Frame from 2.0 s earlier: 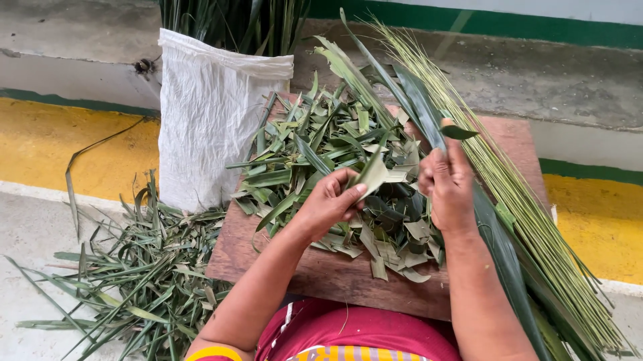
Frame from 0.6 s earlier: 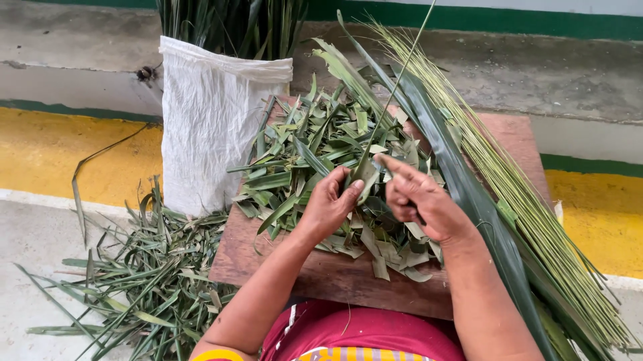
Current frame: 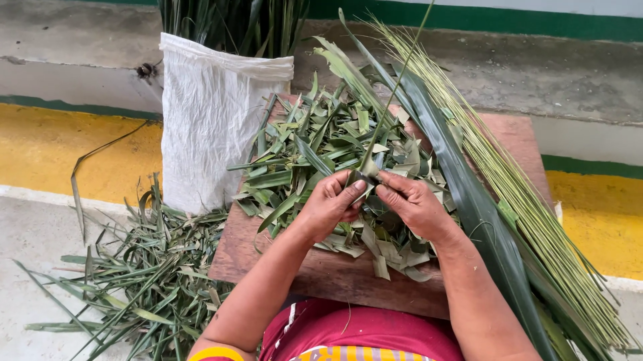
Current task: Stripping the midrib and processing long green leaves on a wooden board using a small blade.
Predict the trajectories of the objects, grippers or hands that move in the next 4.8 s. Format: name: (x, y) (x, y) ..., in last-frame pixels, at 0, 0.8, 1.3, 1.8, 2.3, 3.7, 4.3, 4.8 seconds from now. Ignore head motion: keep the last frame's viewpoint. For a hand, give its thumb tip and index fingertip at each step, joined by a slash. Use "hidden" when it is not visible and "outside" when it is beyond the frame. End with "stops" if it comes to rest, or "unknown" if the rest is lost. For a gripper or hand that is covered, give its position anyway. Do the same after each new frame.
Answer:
small dark blade: (366, 178) (443, 137) (430, 155) (403, 157) (387, 175) (393, 168) (396, 165) (419, 150)
thin green leaf midrib: (386, 110) (433, 113) (453, 124) (447, 117) (432, 119) (448, 114) (436, 113) (441, 113)
left hand: (362, 183)/(366, 190) (375, 201)/(372, 211) (376, 211)/(377, 226) (376, 199)/(384, 197) (369, 194)/(378, 194) (372, 196)/(378, 198) stops
right hand: (381, 192)/(373, 173) (439, 148)/(446, 127) (438, 163)/(425, 140) (412, 172)/(402, 154) (396, 185)/(384, 166) (405, 177)/(391, 168) (405, 180)/(393, 160) (424, 164)/(412, 148)

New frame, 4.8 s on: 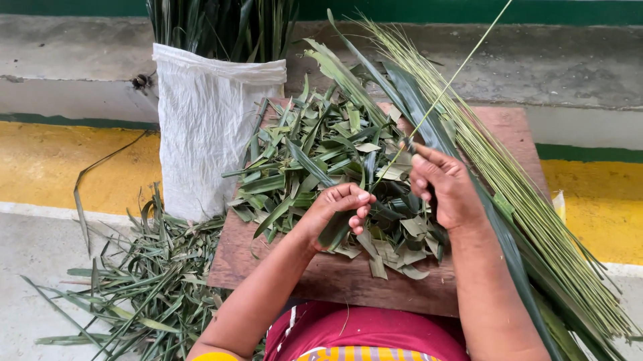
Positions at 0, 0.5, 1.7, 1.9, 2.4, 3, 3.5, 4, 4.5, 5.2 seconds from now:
small dark blade: (411, 148) (405, 157) (371, 184) (384, 173) (380, 177) (416, 147) (365, 183) (403, 151) (416, 151) (397, 185)
thin green leaf midrib: (430, 110) (442, 116) (427, 115) (428, 118) (436, 115) (463, 112) (429, 106) (455, 112) (466, 111) (324, 180)
left hand: (363, 195)/(368, 199) (369, 202)/(371, 207) (362, 191)/(361, 206) (362, 195)/(362, 209) (364, 197)/(364, 211) (382, 220)/(373, 180) (363, 192)/(365, 185) (369, 200)/(370, 191) (368, 202)/(369, 194) (351, 192)/(344, 180)
right hand: (416, 162)/(404, 146) (409, 166)/(398, 161) (380, 193)/(365, 177) (394, 182)/(381, 167) (388, 185)/(376, 180) (419, 156)/(408, 150) (375, 193)/(363, 175) (413, 170)/(402, 154) (421, 159)/(409, 149) (372, 199)/(368, 187)

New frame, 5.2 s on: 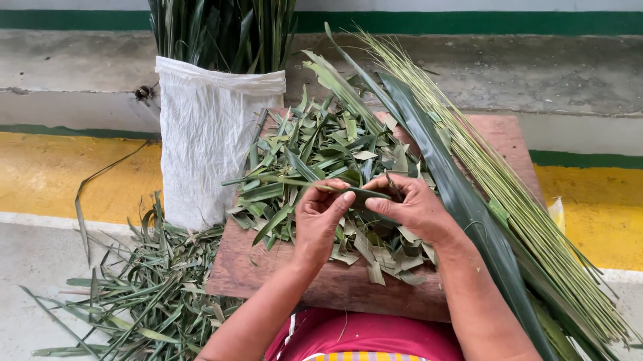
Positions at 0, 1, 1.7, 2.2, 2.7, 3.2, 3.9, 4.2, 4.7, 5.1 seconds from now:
small dark blade: (394, 191) (365, 191) (398, 166) (366, 197) (396, 165) (363, 197) (397, 157) (374, 190) (403, 152) (359, 195)
thin green leaf midrib: (321, 187) (328, 229) (341, 247) (332, 252) (339, 252) (332, 259) (333, 267) (329, 259) (340, 252) (333, 254)
left hand: (349, 198)/(342, 186) (349, 195)/(357, 199) (356, 227)/(366, 227) (354, 211)/(364, 212) (358, 228)/(370, 228) (352, 204)/(350, 208) (354, 225)/(355, 228) (351, 205)/(348, 210) (358, 219)/(356, 224) (353, 207)/(350, 213)
right hand: (369, 204)/(365, 192) (367, 199)/(384, 147) (391, 174)/(388, 159) (368, 206)/(385, 144) (395, 178)/(391, 159) (369, 208)/(367, 158) (401, 173)/(398, 148) (383, 203)/(390, 149) (404, 166)/(403, 142) (367, 205)/(384, 148)

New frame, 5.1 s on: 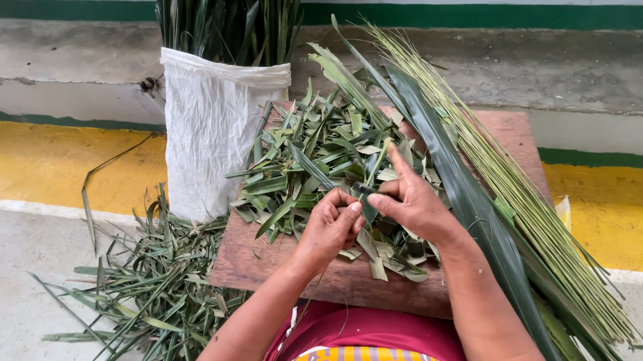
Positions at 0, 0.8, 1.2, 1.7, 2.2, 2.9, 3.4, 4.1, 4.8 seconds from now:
small dark blade: (365, 192) (375, 182) (484, 207) (579, 229) (569, 244) (551, 272) (577, 255) (539, 192) (493, 116)
thin green leaf midrib: (337, 251) (352, 183) (450, 62) hidden hidden hidden hidden hidden hidden
long broad green leaf: (482, 221) (482, 221) (482, 221) (482, 221) (482, 221) (487, 232) (509, 202) (586, 153) (401, 181)
left hand: (358, 204)/(355, 210) (335, 193)/(342, 183) (387, 219)/(387, 194) (412, 296)/(438, 279) (385, 260)/(394, 235) (379, 273)/(391, 243) (387, 290)/(400, 257) (436, 309)/(442, 244) (302, 303)/(303, 291)
right hand: (372, 202)/(391, 145) (376, 183)/(360, 151) (502, 132)/(497, 130) (584, 242)/(587, 244) (475, 265)/(506, 230) (521, 273)/(532, 235) (548, 250)/(552, 220) (635, 98)/(613, 90) (454, 98)/(444, 94)

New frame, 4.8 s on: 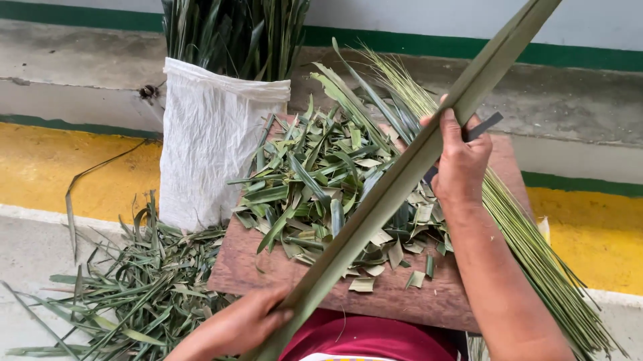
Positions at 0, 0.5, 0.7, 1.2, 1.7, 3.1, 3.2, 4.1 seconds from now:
small dark blade: (480, 127) (357, 207) (338, 214) (399, 174) (389, 175) (381, 189) (385, 188) (474, 171)
long broad green leaf: (407, 172) (337, 184) (335, 171) (356, 184) (354, 194) (352, 203) (353, 199) (259, 197)
left hand: (291, 303)/(293, 291) (376, 159)/(352, 110) (359, 123)/(365, 124) (361, 187)/(366, 183) (366, 181)/(371, 181) (367, 186)/(371, 192) (365, 182)/(369, 188) (251, 163)/(263, 157)
right hand: (446, 109)/(437, 106) (331, 208)/(328, 217) (325, 219)/(325, 197) (404, 178)/(393, 151) (393, 183)/(379, 169) (385, 192)/(376, 174) (390, 200)/(380, 171) (467, 160)/(456, 175)

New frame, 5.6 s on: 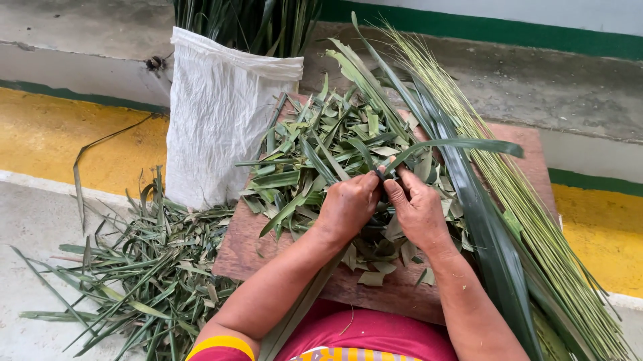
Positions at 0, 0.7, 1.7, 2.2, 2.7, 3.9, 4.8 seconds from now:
small dark blade: (388, 174) (405, 188) (623, 118) hidden hidden (383, 168) (436, 99)
long broad green leaf: (372, 186) (374, 184) (373, 229) (357, 187) (345, 178) (364, 198) (367, 206)
left hand: (378, 185)/(380, 171) (377, 184)/(381, 168) (398, 207)/(406, 193) (363, 165)/(365, 158) (353, 155)/(358, 152) (379, 176)/(383, 184) (383, 183)/(383, 195)
right hand: (385, 182)/(387, 163) (386, 202)/(409, 187) (585, 113)/(584, 117) unknown

